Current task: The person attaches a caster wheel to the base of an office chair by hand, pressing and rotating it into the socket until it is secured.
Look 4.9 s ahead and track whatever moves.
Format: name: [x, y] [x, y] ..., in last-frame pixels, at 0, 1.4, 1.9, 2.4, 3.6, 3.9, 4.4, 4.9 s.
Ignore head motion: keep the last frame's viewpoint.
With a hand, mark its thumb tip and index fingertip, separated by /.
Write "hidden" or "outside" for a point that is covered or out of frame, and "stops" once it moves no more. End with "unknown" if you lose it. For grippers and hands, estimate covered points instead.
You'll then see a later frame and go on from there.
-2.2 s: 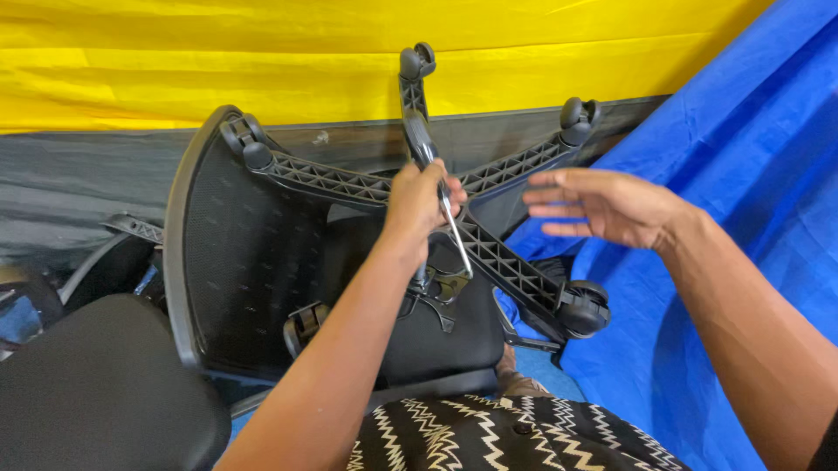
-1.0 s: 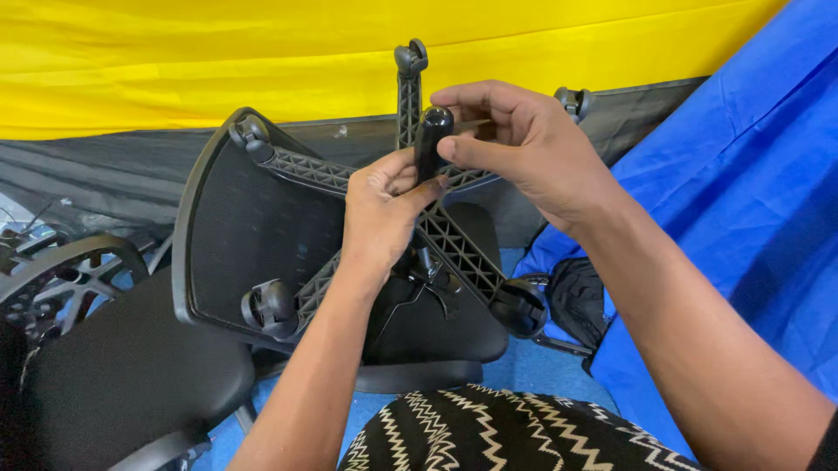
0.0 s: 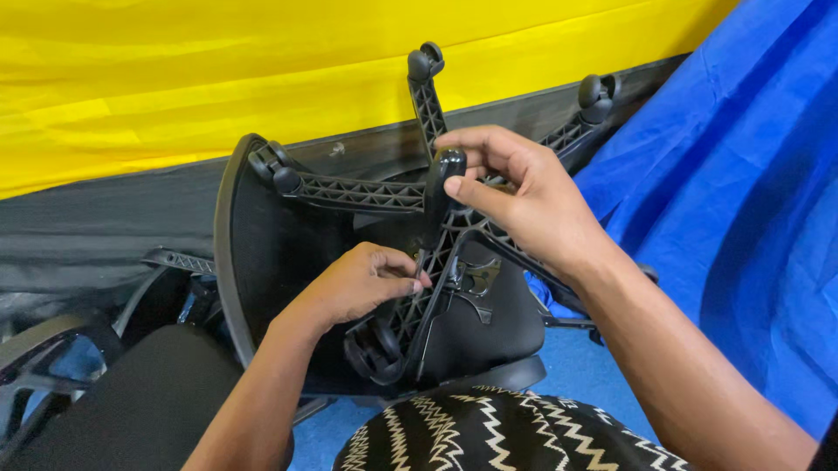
black-handled screwdriver: [433, 216] [426, 271] [425, 276] [448, 248] [436, 258] [440, 244] [450, 253] [457, 248]
black five-legged chair base with casters: [456, 207] [458, 189] [457, 189] [471, 179] stops
left hand: [416, 289]/[423, 285] [371, 323]/[374, 325] [405, 300]/[389, 301] [466, 259]/[444, 239] [451, 249]/[453, 237] [460, 261]/[435, 236] [471, 269]/[456, 243] [464, 262]/[454, 258]
right hand: [448, 190]/[437, 146] [446, 240]/[448, 232] [440, 241]/[455, 250] [449, 233]/[463, 252] [451, 209]/[442, 213] [445, 209]/[466, 232] [456, 220]/[464, 236] [469, 246]/[452, 230]

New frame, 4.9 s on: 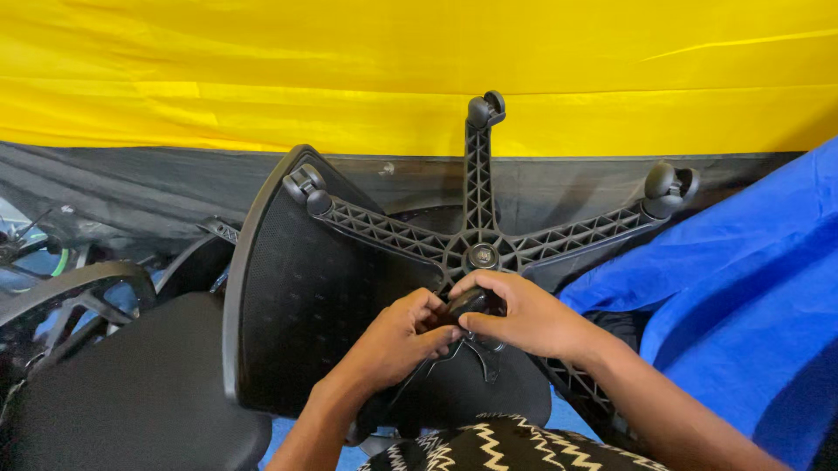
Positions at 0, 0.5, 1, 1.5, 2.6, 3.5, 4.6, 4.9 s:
black-handled screwdriver: [452, 317] [446, 323] [445, 328] [449, 334] [457, 339] [460, 344] [440, 317] [432, 316]
left hand: [455, 333]/[449, 324] [454, 349]/[447, 324] [454, 350]/[449, 325] [462, 368]/[457, 326] [459, 370]/[447, 341] [467, 361]/[451, 346] [448, 333]/[439, 310] [442, 338]/[436, 320]
right hand: [462, 321]/[451, 298] [459, 327]/[450, 306] [468, 333]/[450, 307] [469, 330]/[463, 317] [477, 342]/[457, 316] [476, 348]/[471, 333] [458, 298]/[451, 291] [450, 301]/[453, 303]

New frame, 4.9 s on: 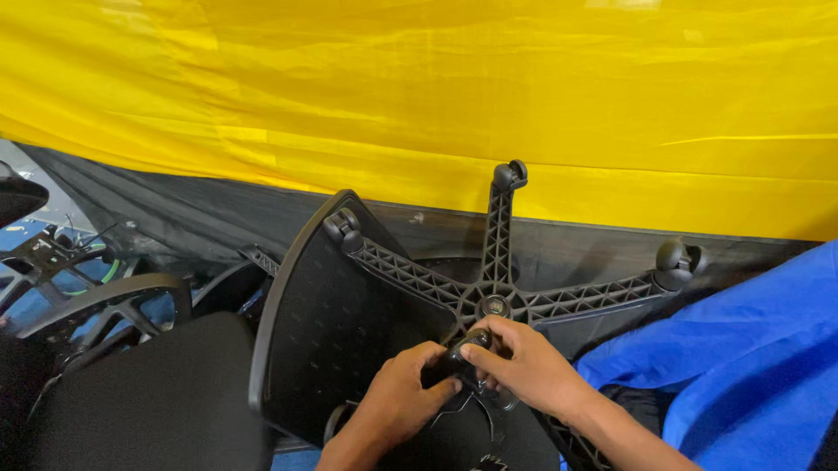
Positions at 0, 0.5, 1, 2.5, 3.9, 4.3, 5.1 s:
black-handled screwdriver: [446, 365] [445, 373] [445, 373] [452, 382] [448, 379] [453, 378] [440, 372]
left hand: [454, 389]/[450, 370] [451, 397]/[444, 376] [452, 392]/[444, 369] [456, 397]/[459, 386] [462, 405]/[461, 370] [460, 391]/[470, 383] [455, 404]/[453, 370]
right hand: [465, 352]/[468, 354] [472, 379]/[459, 356] [459, 365]/[459, 346] [469, 365]/[465, 365] [462, 360]/[476, 373] [466, 372]/[470, 367] [454, 356]/[476, 362]

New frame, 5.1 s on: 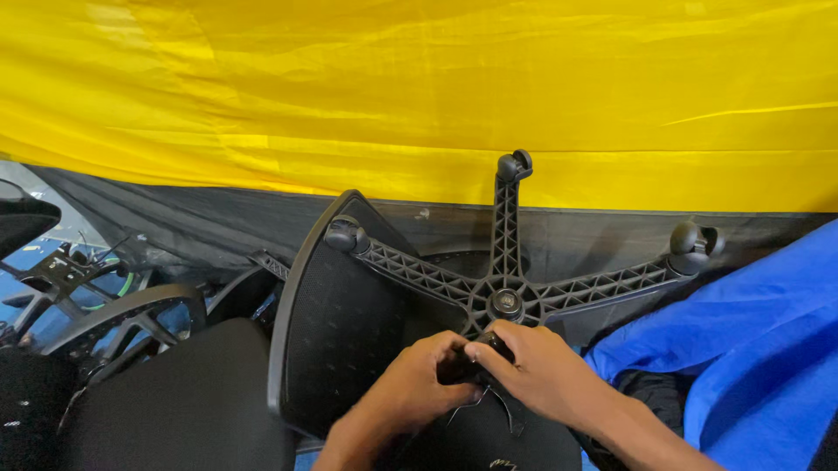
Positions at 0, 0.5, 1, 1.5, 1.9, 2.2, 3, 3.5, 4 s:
black-handled screwdriver: [457, 365] [451, 359] [457, 366] [456, 367] [451, 362] [448, 351] [444, 333] [443, 350] [449, 349]
left hand: [474, 395]/[470, 362] [468, 375]/[474, 359] [473, 388]/[477, 366] [463, 388]/[460, 362] [461, 387]/[449, 355] [465, 373]/[468, 357] [455, 351]/[453, 324] [457, 365]/[451, 340] [457, 372]/[443, 339]
right hand: [470, 348]/[492, 352] [474, 355]/[469, 337] [472, 359]/[475, 343] [470, 342]/[487, 362] [458, 333]/[474, 348] [451, 352]/[451, 320] [456, 332]/[454, 304] [443, 340]/[454, 312] [450, 328]/[476, 329]

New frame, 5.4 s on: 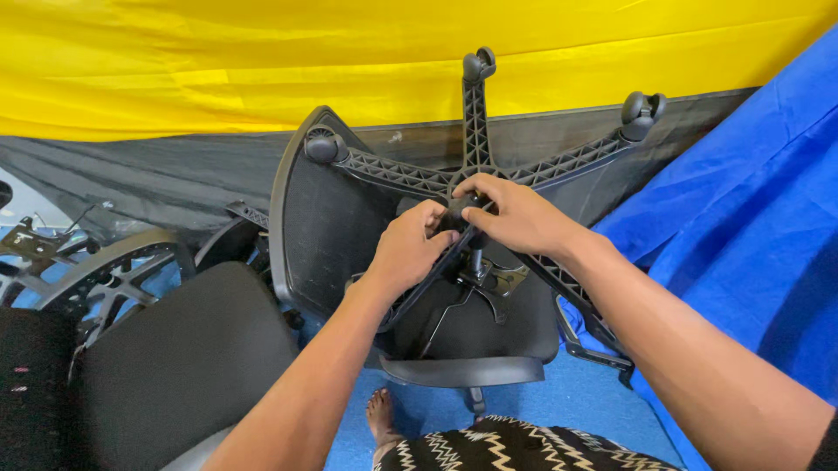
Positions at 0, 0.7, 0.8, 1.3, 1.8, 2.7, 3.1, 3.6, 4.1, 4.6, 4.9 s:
black-handled screwdriver: [445, 229] [439, 227] [438, 224] [421, 220] [419, 220] [419, 212] [422, 215] [425, 223] [427, 224] [415, 214] [410, 221]
left hand: [454, 237]/[445, 218] [454, 242]/[449, 210] [450, 247]/[430, 218] [429, 239]/[417, 207] [429, 237]/[426, 207] [427, 231]/[412, 204] [429, 237]/[408, 214] [430, 240]/[425, 212] [430, 232]/[433, 214] [426, 230]/[410, 203] [422, 239]/[399, 218]
right hand: [460, 213]/[453, 192] [452, 202]/[450, 195] [446, 198]/[454, 198] [428, 200]/[434, 182] [427, 207]/[428, 185] [421, 189]/[424, 171] [429, 192]/[446, 188] [433, 201]/[433, 189] [438, 199]/[430, 185] [427, 195]/[413, 168] [410, 202]/[426, 189]

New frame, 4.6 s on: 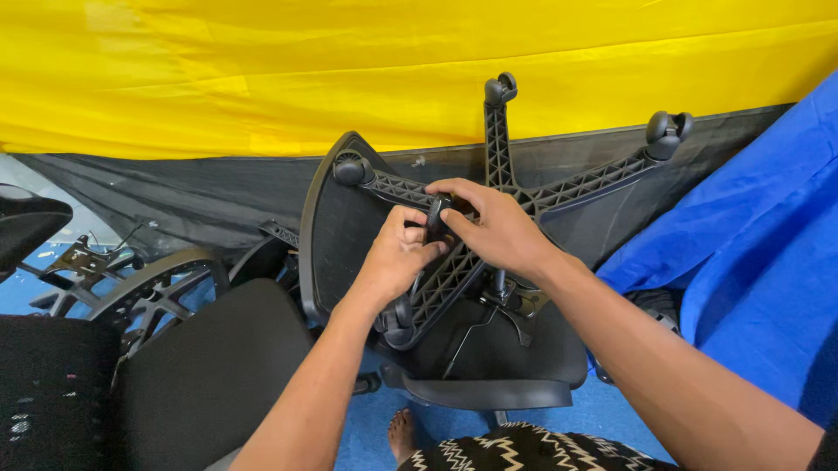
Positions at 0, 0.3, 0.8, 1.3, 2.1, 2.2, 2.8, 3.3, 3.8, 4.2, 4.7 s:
black-handled screwdriver: [433, 233] [429, 239] [427, 241] [455, 249] [460, 244] [458, 245] [458, 246] [457, 248] [452, 251] [445, 243] [450, 244]
left hand: [445, 247]/[430, 221] [441, 257]/[418, 236] [441, 259]/[426, 227] [460, 267]/[454, 244] [465, 261]/[457, 237] [462, 261]/[457, 238] [457, 264]/[446, 237] [455, 267]/[445, 247] [461, 272]/[451, 243] [455, 257]/[456, 237] [458, 257]/[454, 235]
right hand: [445, 215]/[432, 188] [428, 221]/[445, 207] [426, 217]/[438, 203] [449, 215]/[463, 200] [464, 214]/[483, 225] [463, 216]/[484, 228] [456, 225]/[476, 222] [460, 219]/[475, 227] [458, 220]/[469, 221] [463, 228]/[458, 208] [460, 224]/[467, 200]

